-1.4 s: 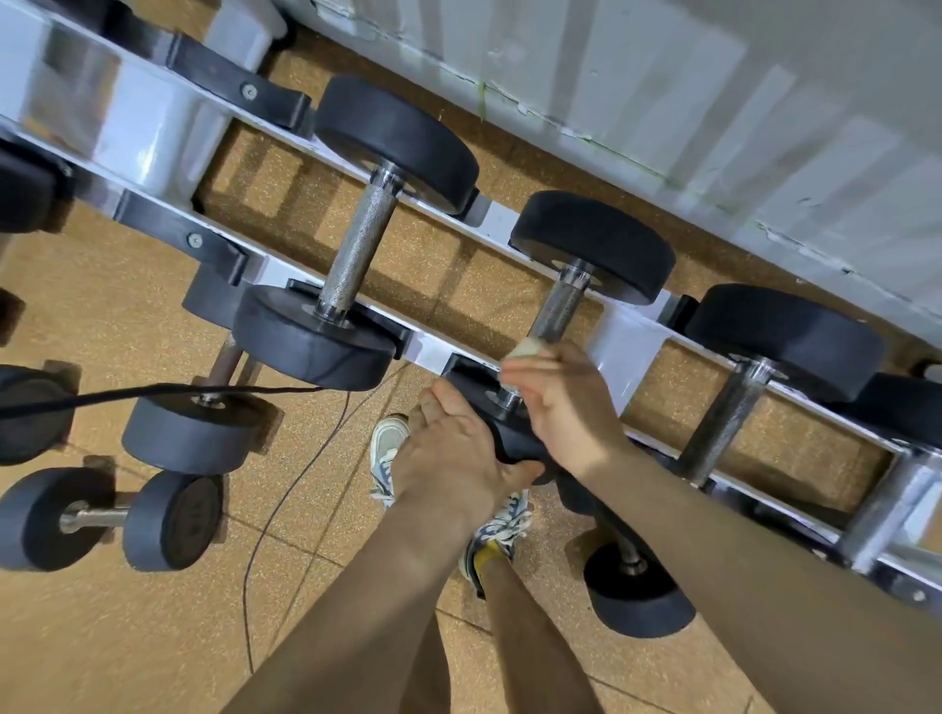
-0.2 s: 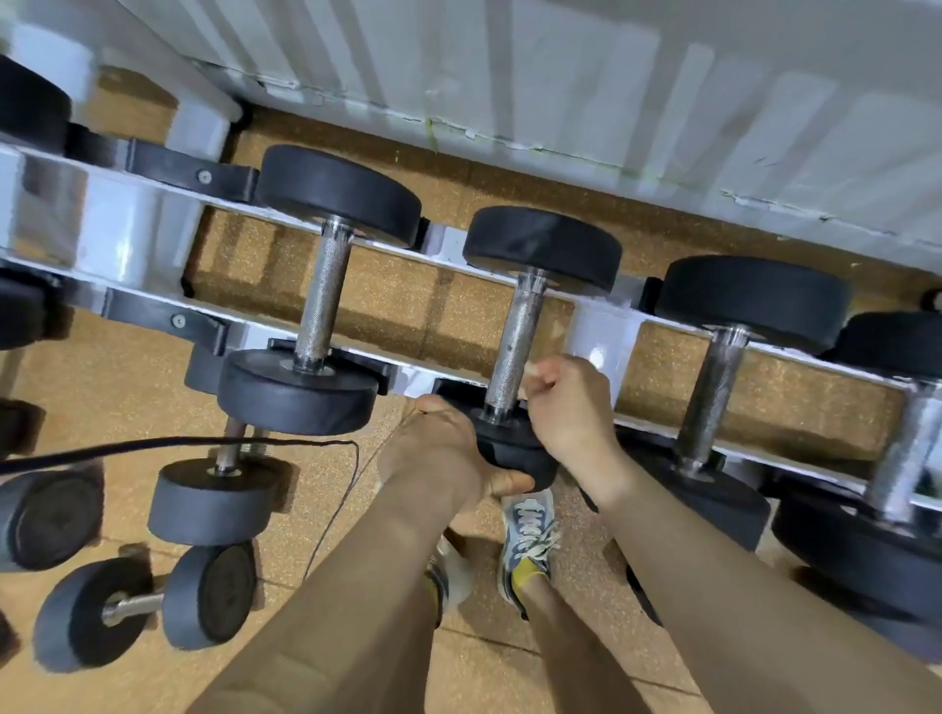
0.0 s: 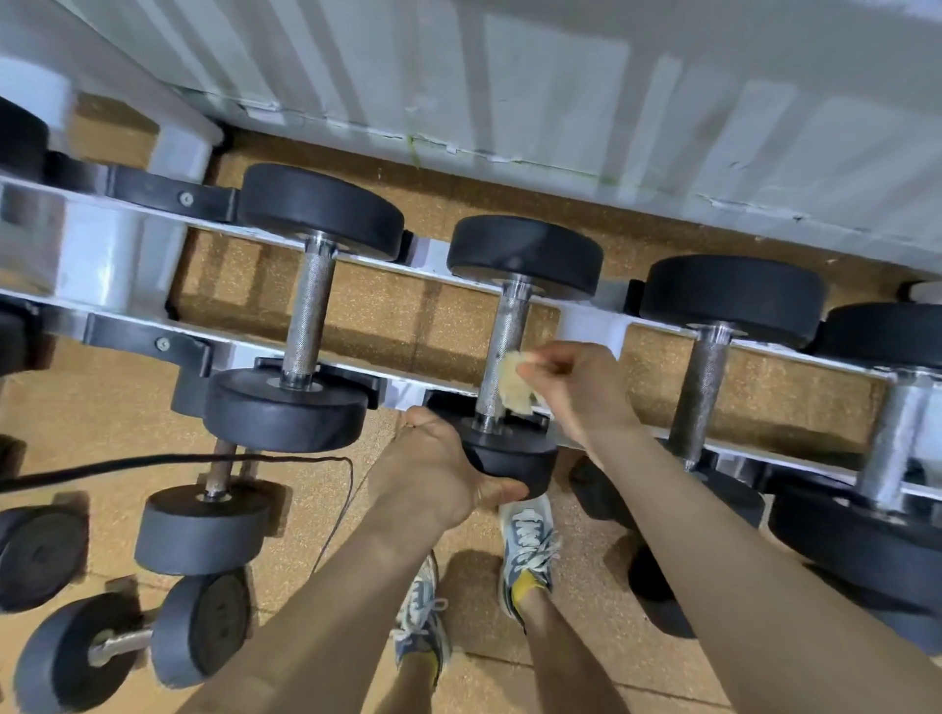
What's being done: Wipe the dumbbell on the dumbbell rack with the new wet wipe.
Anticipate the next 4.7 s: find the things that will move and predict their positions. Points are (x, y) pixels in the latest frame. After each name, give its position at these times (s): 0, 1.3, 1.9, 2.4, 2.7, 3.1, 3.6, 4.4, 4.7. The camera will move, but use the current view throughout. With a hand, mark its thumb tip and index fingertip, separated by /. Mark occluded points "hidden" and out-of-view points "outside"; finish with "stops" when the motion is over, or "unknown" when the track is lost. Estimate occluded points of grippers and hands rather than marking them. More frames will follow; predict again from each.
beige wet wipe: (514, 381) (521, 293) (489, 375) (504, 352) (516, 298) (505, 295) (504, 313) (502, 340) (521, 325)
left hand: (523, 488)/(421, 426) (491, 373)/(501, 343) (468, 350)/(487, 348) (502, 352)/(502, 349) (514, 300)/(502, 308) (502, 304)/(498, 310) (518, 300)/(490, 318) (502, 364)/(500, 362) (509, 312)/(524, 313)
right hand: (519, 367)/(515, 359) (534, 293)/(526, 290) (484, 376)/(487, 381) (504, 351)/(502, 353) (522, 300)/(519, 290) (520, 328)/(493, 292) (554, 334)/(547, 296) (528, 313)/(524, 323) (533, 323)/(526, 313)

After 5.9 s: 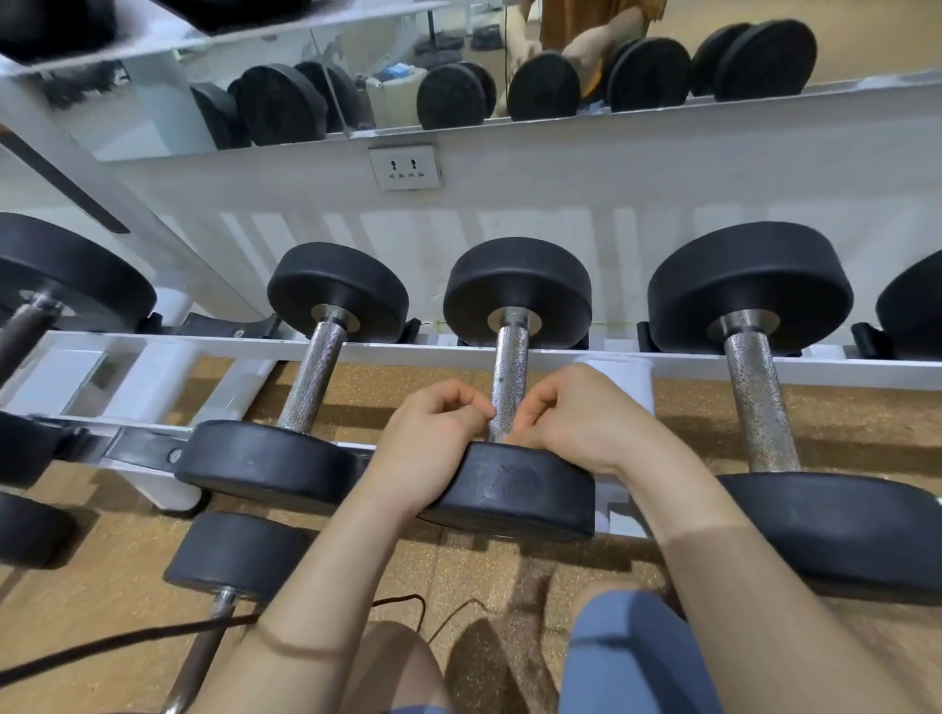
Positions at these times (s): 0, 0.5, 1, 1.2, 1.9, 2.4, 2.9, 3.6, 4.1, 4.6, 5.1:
beige wet wipe: hidden (502, 379) (490, 369) (490, 388) (504, 323) (507, 360) (511, 406) (737, 300) (749, 342) (775, 358) (777, 354)
left hand: (484, 418)/(502, 415) (488, 410)/(501, 400) (500, 439)/(447, 413) (494, 439)/(444, 412) (513, 379)/(501, 326) (465, 382)/(495, 346) (480, 355)/(512, 354) (720, 282)/(719, 278) (695, 364)/(700, 349) (751, 348)/(738, 351) (732, 313)/(716, 330)
right hand: (509, 440)/(518, 443) (498, 380)/(498, 372) (495, 358)/(492, 355) (498, 382)/(492, 381) (515, 318)/(509, 314) (514, 449)/(515, 451) (495, 392)/(498, 400) (767, 284)/(794, 276) (805, 323)/(807, 326) (814, 378)/(860, 353) (824, 354)/(843, 351)

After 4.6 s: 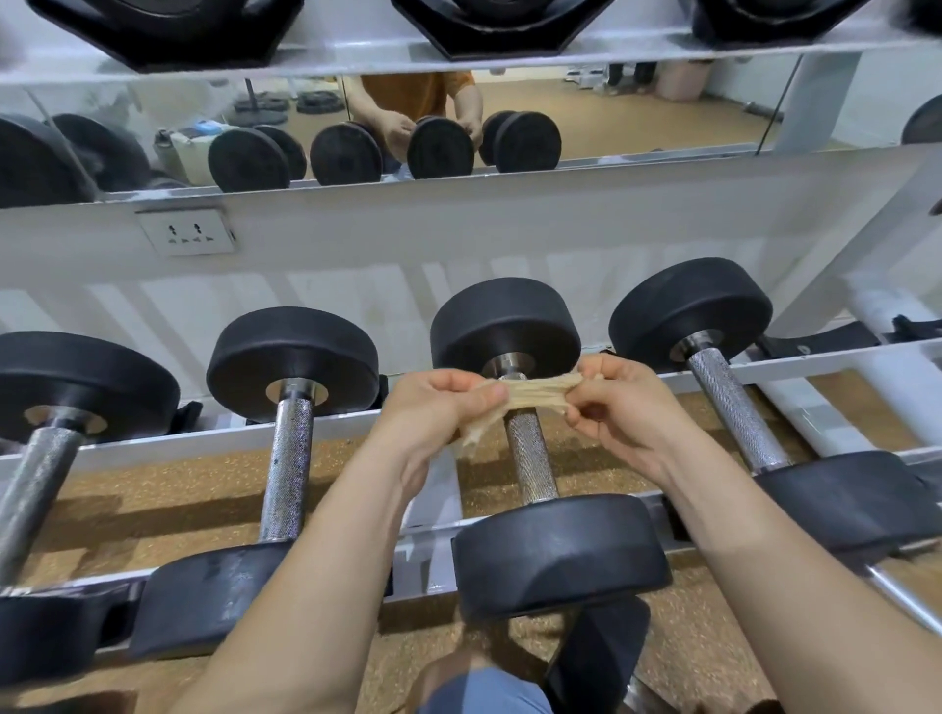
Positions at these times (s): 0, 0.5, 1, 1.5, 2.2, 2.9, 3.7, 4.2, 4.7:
beige wet wipe: (527, 395) (533, 389) (507, 384) (511, 409) (541, 470) (546, 485) (519, 356) (541, 489) (547, 492)
left hand: (505, 389)/(495, 394) (489, 359)/(479, 376) (491, 398)/(490, 398) (499, 418)/(499, 408) (531, 447)/(522, 455) (501, 503)/(534, 506) (499, 349)/(513, 356) (524, 491)/(518, 532) (547, 474)/(531, 533)
right hand: (563, 405)/(583, 382) (570, 383)/(582, 379) (481, 372)/(510, 383) (531, 407)/(491, 401) (556, 467)/(505, 457) (542, 490)/(536, 479) (525, 367)/(523, 357) (544, 483)/(581, 496) (565, 480)/(585, 529)

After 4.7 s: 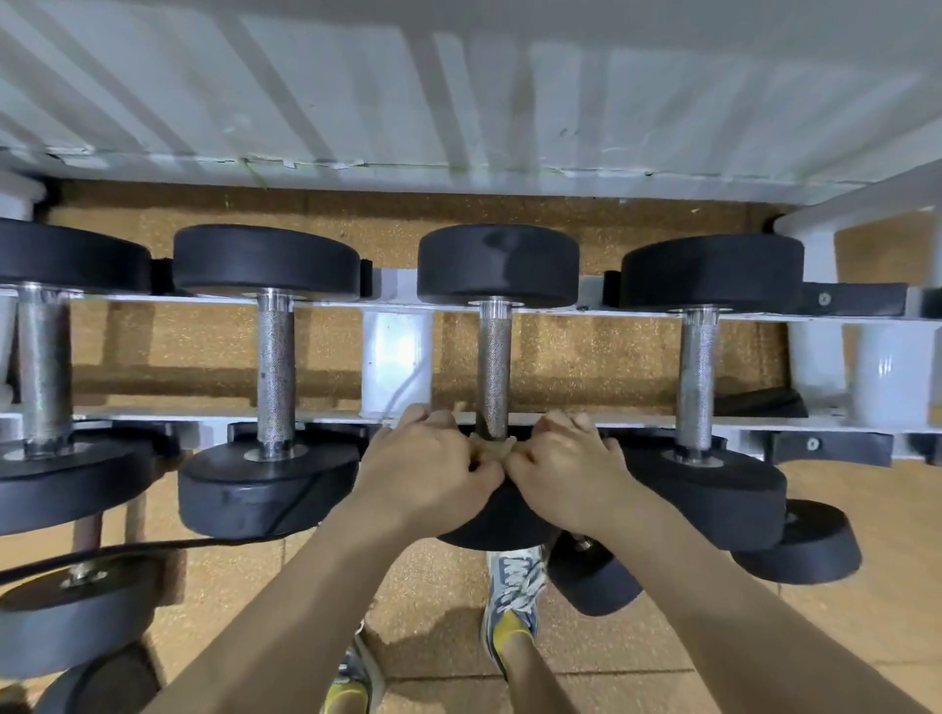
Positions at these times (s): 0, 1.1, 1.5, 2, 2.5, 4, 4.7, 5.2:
beige wet wipe: (493, 449) (495, 415) (495, 334) (478, 351) (469, 427) (485, 366) (506, 449) (467, 450)
left hand: (494, 447)/(471, 478) (451, 450)/(449, 420) (456, 460)/(451, 422) (453, 463)/(453, 425) (456, 459)/(458, 426) (448, 446)/(467, 434) (468, 448)/(477, 446) (446, 453)/(463, 430)
right hand: (510, 446)/(516, 473) (520, 422)/(500, 438) (502, 343)/(513, 350) (513, 366)/(481, 345) (487, 438)/(469, 441) (508, 370)/(484, 372) (518, 441)/(510, 441) (465, 459)/(451, 469)

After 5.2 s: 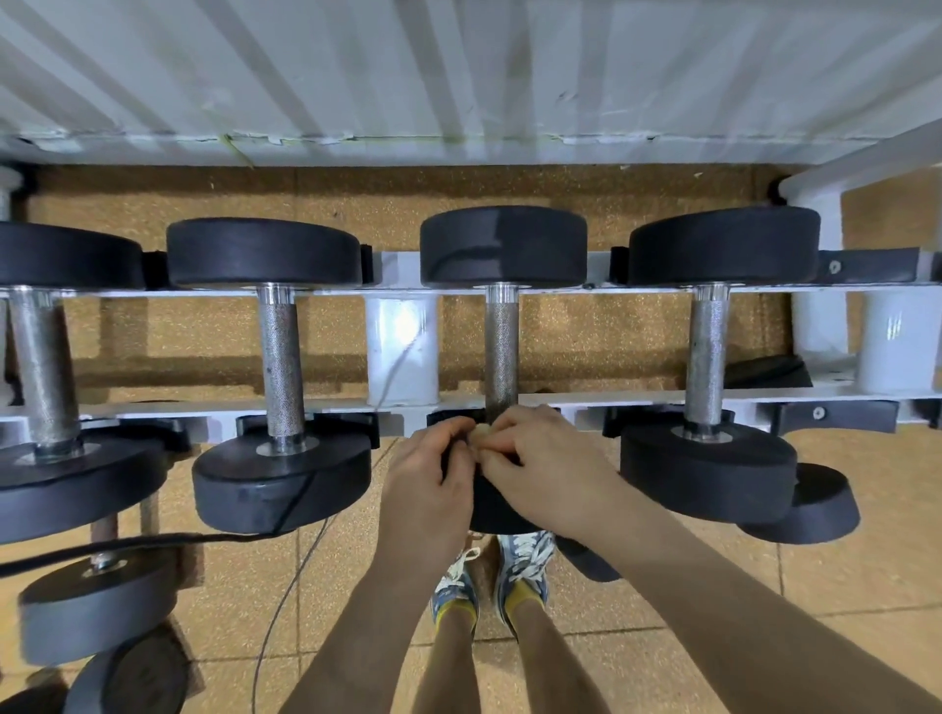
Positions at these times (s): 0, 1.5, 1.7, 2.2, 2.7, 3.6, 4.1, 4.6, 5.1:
beige wet wipe: (478, 436) (507, 307) (512, 298) (503, 421) (539, 437) (837, 442) (725, 316) (716, 323) (712, 308)
left hand: (457, 440)/(474, 416) (467, 304)/(466, 314) (507, 296)/(505, 296) (478, 412)/(479, 430) (527, 423)/(513, 435) (845, 464)/(821, 510) (673, 304)/(657, 313) (702, 331)/(687, 329) (708, 325)/(707, 315)
right hand: (478, 446)/(463, 455) (549, 317)/(558, 307) (529, 304)/(529, 312) (526, 419)/(518, 431) (548, 438)/(557, 473) (863, 406)/(843, 400) (804, 300)/(787, 304) (718, 351)/(720, 292) (721, 312)/(705, 328)

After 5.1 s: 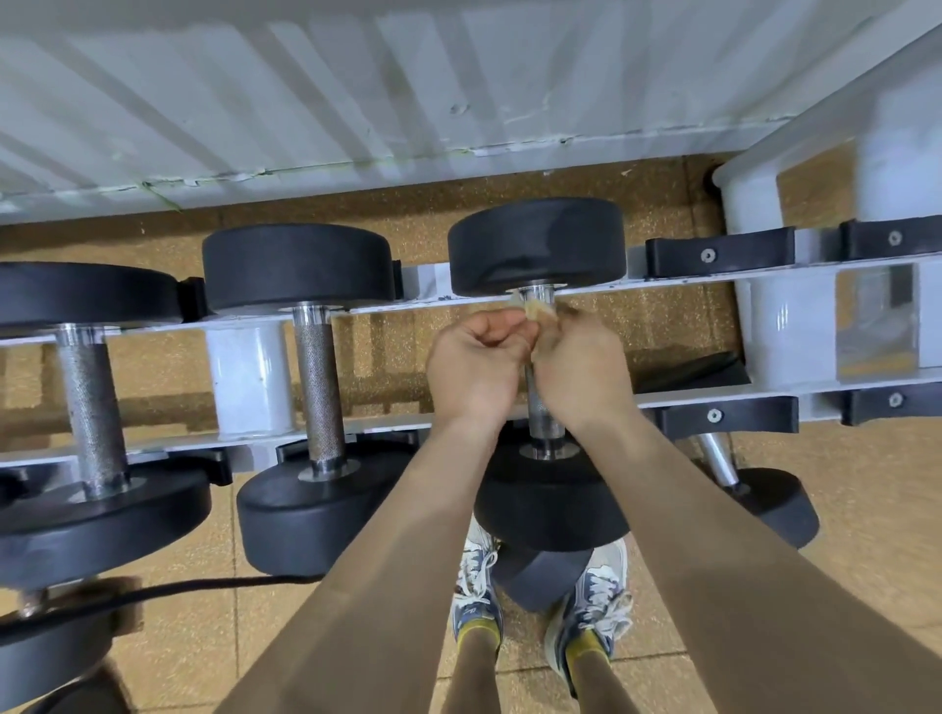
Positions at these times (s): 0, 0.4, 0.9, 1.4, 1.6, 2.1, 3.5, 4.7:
beige wet wipe: (537, 312) (553, 438) (558, 438) (546, 390) (553, 395) (544, 387) (542, 396) (547, 360)
left hand: (531, 332)/(529, 320) (521, 431)/(532, 438) (554, 453)/(542, 491) (518, 399)/(521, 405) (549, 390)/(543, 390) (523, 375)/(531, 364) (521, 401)/(546, 399) (517, 378)/(527, 373)
right hand: (548, 315)/(542, 334) (550, 429)/(578, 441) (558, 444)/(560, 482) (561, 373)/(579, 356) (555, 386)/(550, 389) (553, 383)/(555, 382) (561, 407)/(544, 406) (561, 342)/(562, 333)

